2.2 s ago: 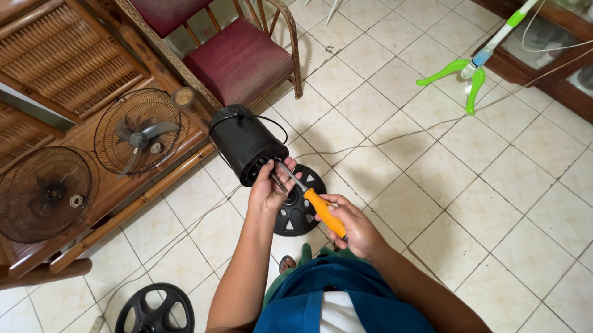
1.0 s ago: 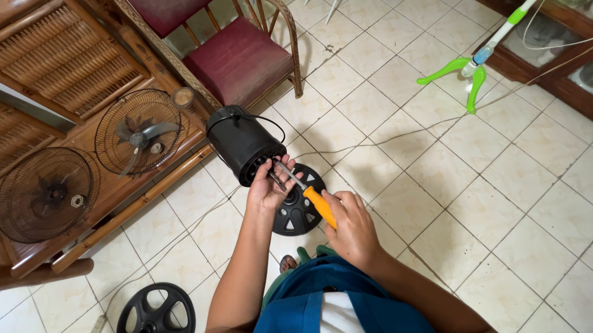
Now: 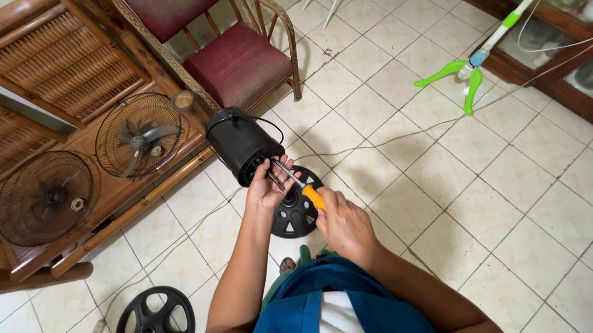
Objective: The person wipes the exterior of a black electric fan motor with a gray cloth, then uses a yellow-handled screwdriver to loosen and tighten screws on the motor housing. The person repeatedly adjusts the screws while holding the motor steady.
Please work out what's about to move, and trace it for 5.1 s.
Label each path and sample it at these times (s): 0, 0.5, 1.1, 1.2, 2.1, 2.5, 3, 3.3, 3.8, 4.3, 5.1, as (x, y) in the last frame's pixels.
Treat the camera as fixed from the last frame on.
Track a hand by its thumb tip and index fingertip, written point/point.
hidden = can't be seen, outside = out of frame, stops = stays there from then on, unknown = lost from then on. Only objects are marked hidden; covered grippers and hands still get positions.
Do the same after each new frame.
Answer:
right hand: (320, 213)/(321, 190) (324, 217)/(316, 189) (329, 214)/(328, 195) (326, 214)/(327, 195) (323, 221)/(324, 196) (326, 212)/(320, 200) (321, 225)/(328, 192) (328, 222)/(322, 199) (334, 210)/(315, 201) (331, 208)/(312, 209) (320, 227)/(327, 192)

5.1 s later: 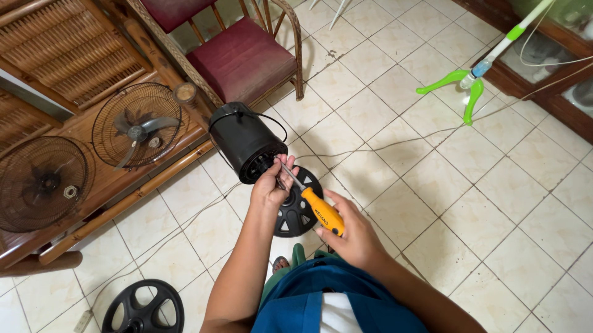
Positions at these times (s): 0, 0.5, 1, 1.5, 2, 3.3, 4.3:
left hand: (276, 160)/(281, 156) (277, 161)/(281, 156) (275, 159)/(279, 155) (272, 155)/(279, 155) (269, 154)/(274, 157) (264, 164)/(275, 159) (265, 164)/(276, 160)
right hand: (321, 228)/(329, 193) (322, 227)/(320, 202) (319, 227)/(320, 195) (331, 227)/(325, 196) (334, 218)/(317, 196) (327, 218)/(320, 209) (320, 224)/(322, 205)

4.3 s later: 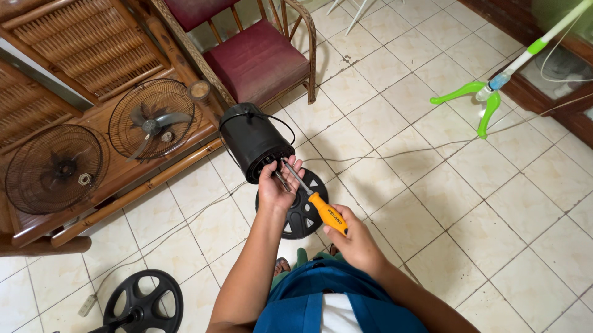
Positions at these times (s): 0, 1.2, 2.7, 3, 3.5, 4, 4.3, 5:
yellow-handled screwdriver: (321, 204) (320, 202) (328, 208) (328, 206) (324, 210) (329, 199) (308, 156) (304, 156)
left hand: (274, 163)/(285, 160) (279, 156)/(287, 158) (270, 176)/(290, 156) (275, 176)/(292, 157) (273, 163)/(291, 156) (273, 166)/(292, 158) (277, 167)/(293, 159) (280, 168)/(296, 166)
right hand: (325, 225)/(327, 207) (334, 227)/(330, 199) (339, 222)/(332, 217) (339, 217)/(331, 215) (339, 223)/(328, 217) (326, 219)/(321, 197) (295, 162)/(299, 159) (293, 160)/(299, 160)

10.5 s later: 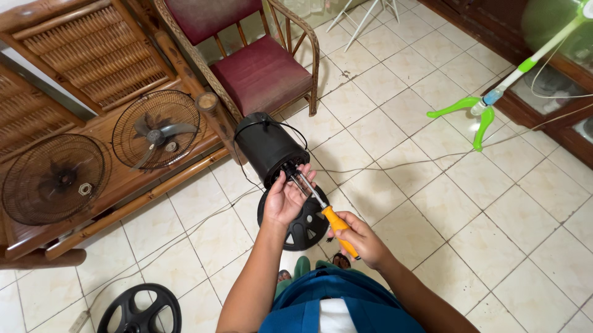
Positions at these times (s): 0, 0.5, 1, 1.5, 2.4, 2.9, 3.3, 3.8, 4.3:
yellow-handled screwdriver: (334, 219) (332, 217) (332, 216) (334, 215) (334, 217) (336, 213) (336, 215) (323, 166) (312, 163)
right hand: (339, 232)/(330, 218) (338, 228)/(330, 215) (337, 229)/(329, 215) (337, 230)/(332, 215) (335, 231)/(333, 216) (340, 224)/(340, 207) (336, 230)/(341, 206) (311, 173)/(317, 174) (299, 165)/(311, 176)

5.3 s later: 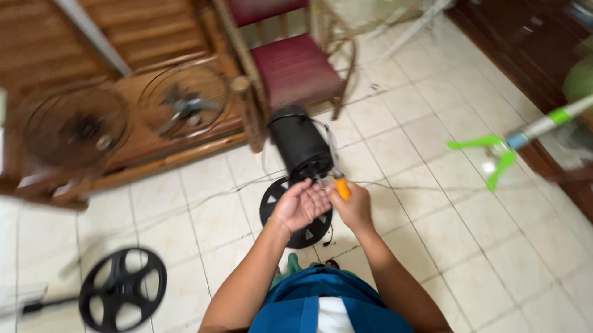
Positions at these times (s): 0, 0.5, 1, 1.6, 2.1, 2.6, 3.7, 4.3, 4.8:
yellow-handled screwdriver: (341, 185) (293, 237) (293, 329) outside outside outside (329, 268) (314, 292) (318, 283)
left hand: (307, 181)/(323, 185) (279, 243)/(286, 240) outside outside outside outside outside outside (244, 257)/(246, 245)
right hand: (331, 190)/(333, 188) (286, 248)/(286, 243) outside outside outside outside (327, 280)/(329, 278) (311, 304)/(316, 304) (320, 300)/(318, 286)

